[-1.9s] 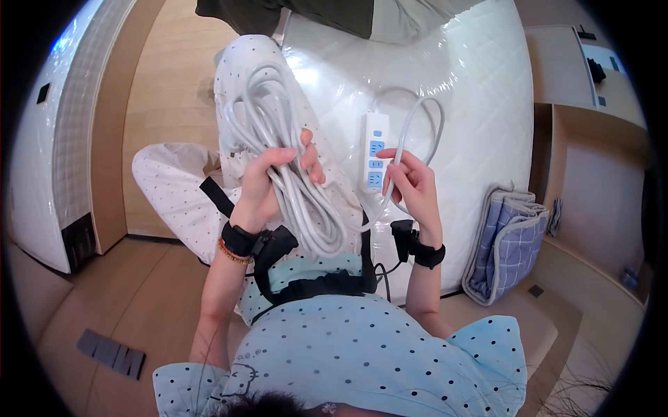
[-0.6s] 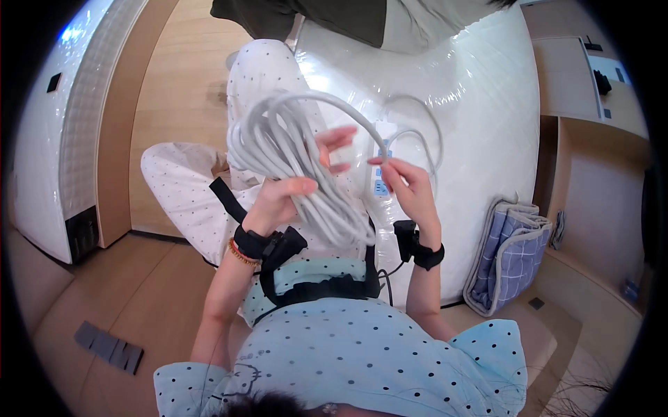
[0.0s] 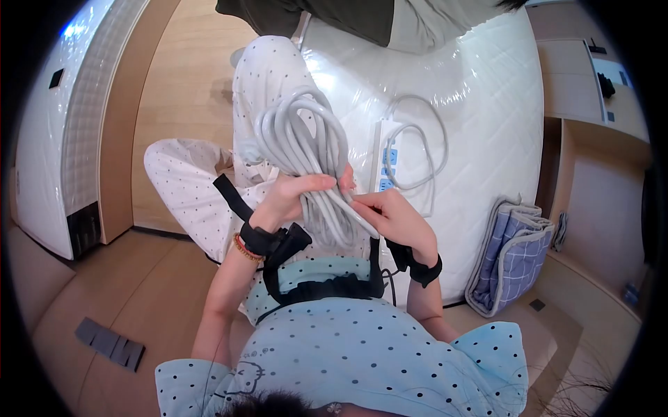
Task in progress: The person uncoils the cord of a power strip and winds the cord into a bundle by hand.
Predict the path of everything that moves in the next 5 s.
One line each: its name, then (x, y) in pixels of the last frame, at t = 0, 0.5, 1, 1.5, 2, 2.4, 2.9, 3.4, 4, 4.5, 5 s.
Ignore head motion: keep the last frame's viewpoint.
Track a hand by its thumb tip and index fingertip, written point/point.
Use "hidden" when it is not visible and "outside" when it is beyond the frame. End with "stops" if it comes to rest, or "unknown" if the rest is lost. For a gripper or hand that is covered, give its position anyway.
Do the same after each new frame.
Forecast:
long grey power cord: (313, 169) (275, 156) (284, 151) (332, 165) (328, 187) (314, 165) (329, 173) (362, 191) (372, 178) (273, 147) (283, 159)
left hand: (329, 182)/(340, 155) (285, 179)/(298, 144) (299, 144)/(303, 121) (349, 175)/(352, 147) (325, 228)/(359, 193) (313, 171)/(344, 139) (342, 191)/(350, 170) (368, 229)/(372, 197) (375, 215)/(371, 183) (289, 153)/(293, 126) (279, 154)/(294, 134)
right hand: (355, 209)/(353, 208) (401, 201)/(398, 237) (447, 182)/(447, 171) (352, 197)/(354, 182) (393, 152)/(416, 118) (369, 184)/(358, 174) (366, 207)/(360, 189) (401, 163)/(405, 152) (346, 194)/(373, 133) (408, 178)/(401, 182) (437, 180)/(426, 185)

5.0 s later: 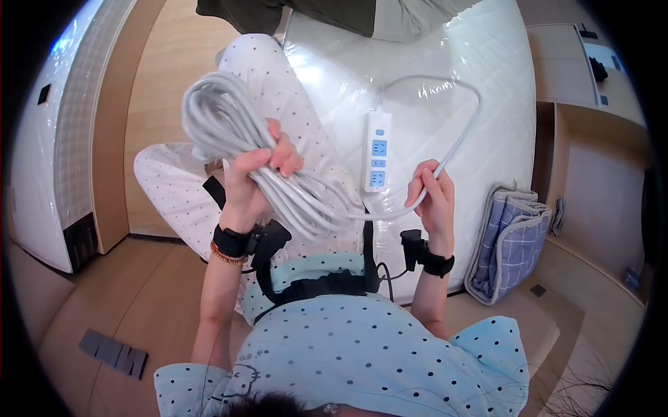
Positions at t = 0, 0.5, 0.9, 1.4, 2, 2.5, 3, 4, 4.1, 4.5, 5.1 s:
white power strip: (378, 151) (378, 151) (378, 151) (378, 151) (378, 151) (378, 151) (378, 151) (367, 191) (366, 190) (366, 196) (379, 259)
long grey power cord: (266, 158) (312, 163) (315, 166) (320, 179) (348, 212) (307, 157) (296, 159) (256, 166) (252, 166) (234, 148) (281, 142)
left hand: (261, 154)/(276, 132) (333, 173)/(337, 151) (330, 177)/(341, 152) (336, 220)/(342, 196) (326, 235)/(341, 222) (334, 179)/(339, 147) (301, 154)/(319, 132) (244, 174)/(271, 134) (240, 172)/(267, 132) (223, 152)/(245, 108) (295, 139)/(301, 114)
right hand: (428, 170)/(416, 176) (353, 193)/(345, 157) (329, 204)/(361, 132) (393, 168)/(437, 116) (383, 134)/(386, 106) (355, 165)/(347, 160) (334, 178)/(351, 128) (355, 169)/(364, 150) (357, 183)/(372, 168) (368, 200)/(374, 185) (400, 262)/(381, 221)

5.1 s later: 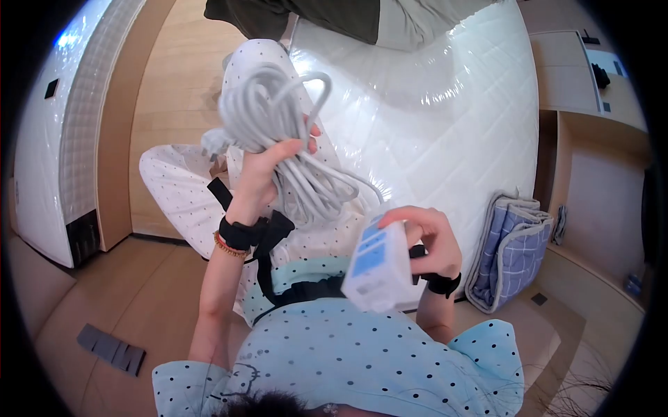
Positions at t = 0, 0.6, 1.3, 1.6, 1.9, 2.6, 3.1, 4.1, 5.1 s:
white power strip: (378, 261) (335, 146) (370, 145) (389, 135) (390, 138) (386, 132) (426, 139) stops
long grey power cord: (286, 146) (304, 170) (336, 155) (360, 151) (361, 149) (357, 146) (359, 148) (393, 156) (366, 135)
left hand: (299, 143)/(305, 119) (305, 147)/(320, 146) (366, 136)/(359, 129) (382, 126)/(370, 125) (360, 166)/(351, 165) (366, 155)/(352, 166) (349, 147)/(349, 137) (386, 168)/(379, 163) (308, 158)/(307, 144)
right hand: (399, 264)/(380, 224) (353, 142)/(343, 161) (363, 153)/(371, 126) (384, 142)/(391, 127) (367, 166)/(401, 132) (377, 158)/(397, 134) (368, 165)/(379, 155) (493, 219)/(490, 203) (375, 161)/(389, 158)

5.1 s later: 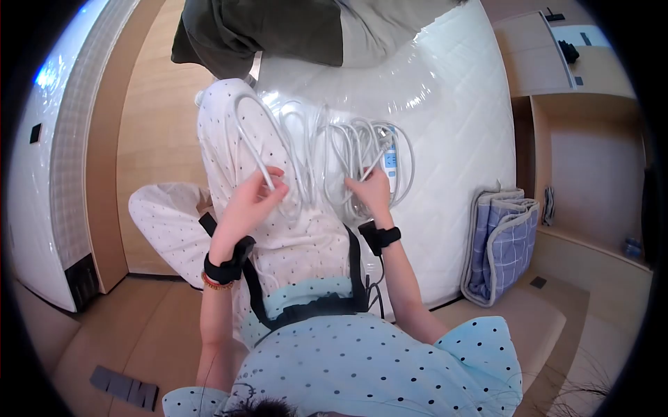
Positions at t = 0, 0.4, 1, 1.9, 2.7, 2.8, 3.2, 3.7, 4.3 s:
long grey power cord: (336, 158) (393, 151) (354, 154) (343, 153) (355, 153) (355, 155) (355, 156) (352, 157) (338, 158)
left hand: (282, 189)/(280, 176) (286, 194)/(288, 183) (320, 222)/(315, 177) (246, 204)/(258, 206) (270, 246)/(271, 214) (277, 246)/(275, 212) (285, 237)/(278, 210) (290, 229)/(292, 222) (266, 204)/(272, 204)
right hand: (350, 181)/(362, 175) (446, 179)/(453, 174) (315, 238)/(303, 205) (418, 154)/(421, 154) (288, 172)/(290, 157) (287, 173)/(290, 162) (286, 183)/(282, 182) (301, 201)/(299, 189) (368, 171)/(369, 153)

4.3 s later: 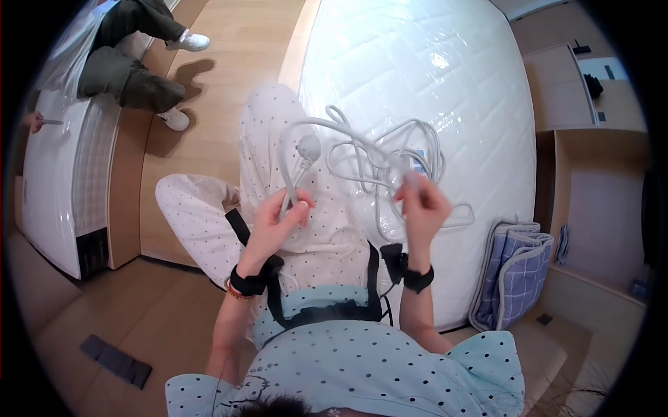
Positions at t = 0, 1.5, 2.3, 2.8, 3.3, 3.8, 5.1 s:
long grey power cord: (376, 172) (378, 174) (331, 193) (353, 195) (367, 164) (377, 199) (371, 207)
left hand: (304, 205)/(309, 206) (285, 186)/(283, 172) (256, 214)/(249, 208) (337, 205)/(337, 214) (275, 191)/(277, 189) (355, 245)/(362, 206) outside
right hand: (401, 187)/(403, 172) (382, 181)/(383, 174) (377, 226)/(375, 212) (350, 230)/(352, 227) (396, 183)/(400, 181) (337, 221)/(330, 207) (342, 209)/(338, 210)

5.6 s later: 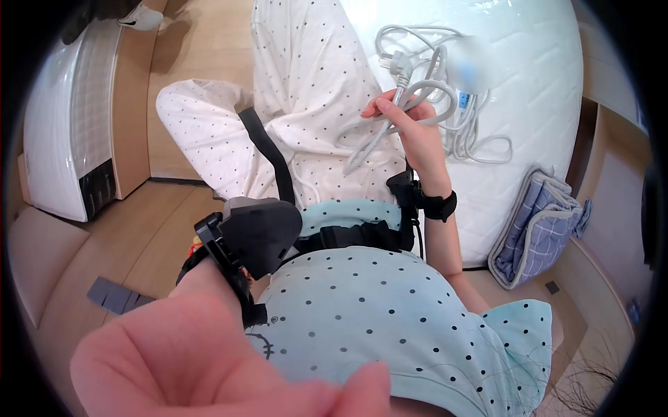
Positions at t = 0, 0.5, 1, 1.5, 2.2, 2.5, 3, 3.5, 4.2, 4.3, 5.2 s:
long grey power cord: (420, 106) (427, 93) (425, 96) (381, 88) (383, 65) (407, 62) (419, 70) (417, 64) (442, 72) (427, 70) (391, 67)
left hand: outside outside (416, 140)/(413, 113) (348, 73)/(340, 95) (338, 34)/(331, 53) (370, 39)/(376, 40) (405, 56)/(406, 47) (432, 88)/(420, 57) (436, 99)/(442, 98) (417, 80)/(423, 90) (389, 64)/(386, 74)
right hand: (382, 103)/(376, 104) (384, 102)/(377, 104) (362, 151)/(356, 119) (385, 106)/(381, 92) (410, 88)/(422, 78) (416, 97)/(420, 98) (401, 115)/(404, 87) (395, 111)/(404, 93) (394, 138)/(393, 90) (396, 139)/(405, 78) (454, 99)/(440, 91)

